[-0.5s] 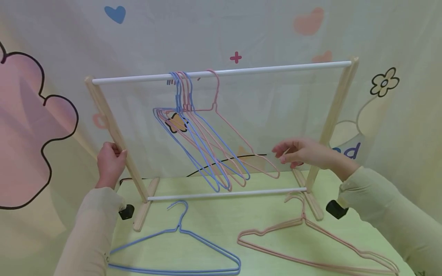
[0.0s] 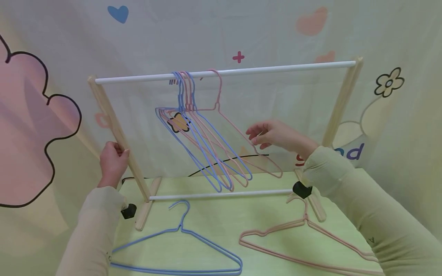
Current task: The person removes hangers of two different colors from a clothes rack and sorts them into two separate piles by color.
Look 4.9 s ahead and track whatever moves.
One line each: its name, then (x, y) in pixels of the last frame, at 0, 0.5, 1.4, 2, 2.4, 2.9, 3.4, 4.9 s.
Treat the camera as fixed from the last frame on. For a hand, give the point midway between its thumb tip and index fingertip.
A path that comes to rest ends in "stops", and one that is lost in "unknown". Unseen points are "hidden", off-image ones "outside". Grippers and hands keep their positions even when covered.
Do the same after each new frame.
pink wire hanger: (222, 131) (221, 132) (265, 130) (297, 163) (306, 190) (305, 218) (310, 238) (313, 239)
right hand: (249, 139) (242, 139) (290, 138) (324, 167) (330, 187) (333, 214) (342, 231) (337, 230)

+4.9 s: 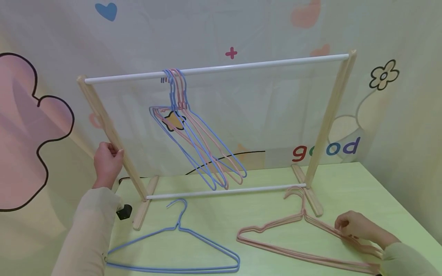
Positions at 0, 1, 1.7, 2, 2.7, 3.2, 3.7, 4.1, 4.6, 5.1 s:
blue wire hanger: (200, 132) (200, 132) (200, 132) (200, 132) (200, 132) (214, 119) (239, 129) (257, 117) (269, 131) (258, 164)
right hand: (333, 225) (293, 182) (248, 147) (232, 142) (225, 144) (244, 136) (275, 142) (289, 136) (303, 153) (292, 182)

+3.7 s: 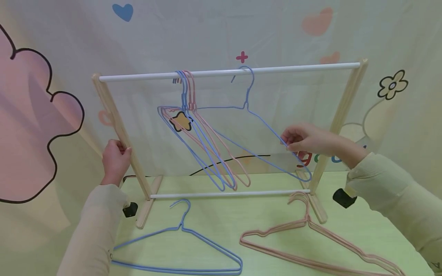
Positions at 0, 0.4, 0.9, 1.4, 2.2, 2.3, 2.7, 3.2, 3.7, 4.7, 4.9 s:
blue wire hanger: (247, 132) (266, 120) (277, 135) (265, 168) (235, 205) (230, 210) (209, 224) (187, 244) (177, 250) (181, 249) (181, 249)
right hand: (283, 147) (298, 141) (312, 158) (299, 187) (267, 217) (263, 220) (246, 233) (230, 244) (221, 246) (222, 238) (222, 237)

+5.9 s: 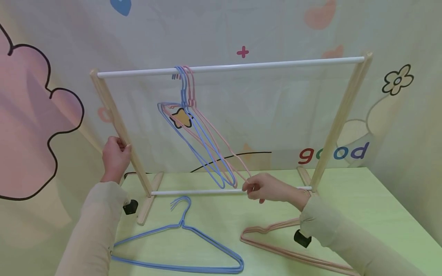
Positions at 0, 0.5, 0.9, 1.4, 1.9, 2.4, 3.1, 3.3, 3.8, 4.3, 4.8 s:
pink wire hanger: (206, 133) (206, 133) (206, 133) (206, 132) (217, 122) (238, 133) (282, 167) (289, 178) (303, 203) (316, 224) (316, 236)
right hand: (247, 191) (241, 145) (226, 140) (224, 140) (241, 136) (271, 145) (314, 175) (320, 183) (333, 201) (341, 221) (349, 230)

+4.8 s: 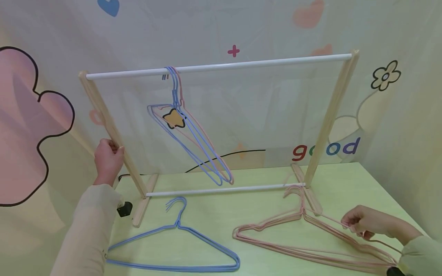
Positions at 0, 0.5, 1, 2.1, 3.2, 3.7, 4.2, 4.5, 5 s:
pink wire hanger: (192, 133) (192, 133) (192, 133) (192, 133) (193, 133) (207, 117) (252, 135) (273, 156) (289, 202)
right hand: (341, 224) (339, 227) (335, 224) (265, 165) (210, 140) (231, 130) (279, 148) (300, 167) (318, 202)

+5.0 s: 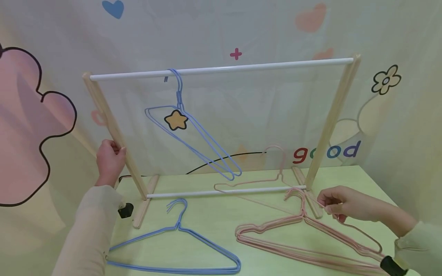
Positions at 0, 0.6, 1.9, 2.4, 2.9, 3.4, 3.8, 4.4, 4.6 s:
pink wire hanger: (291, 204) (300, 232) (311, 235) stops
blue wire hanger: (191, 131) (191, 131) (191, 131) (191, 131) (191, 131) (191, 131) (192, 133) (203, 117) (215, 117)
right hand: (319, 204) (334, 229) (336, 227) (309, 197) (265, 165) (231, 146) (220, 147) (231, 138) (247, 139)

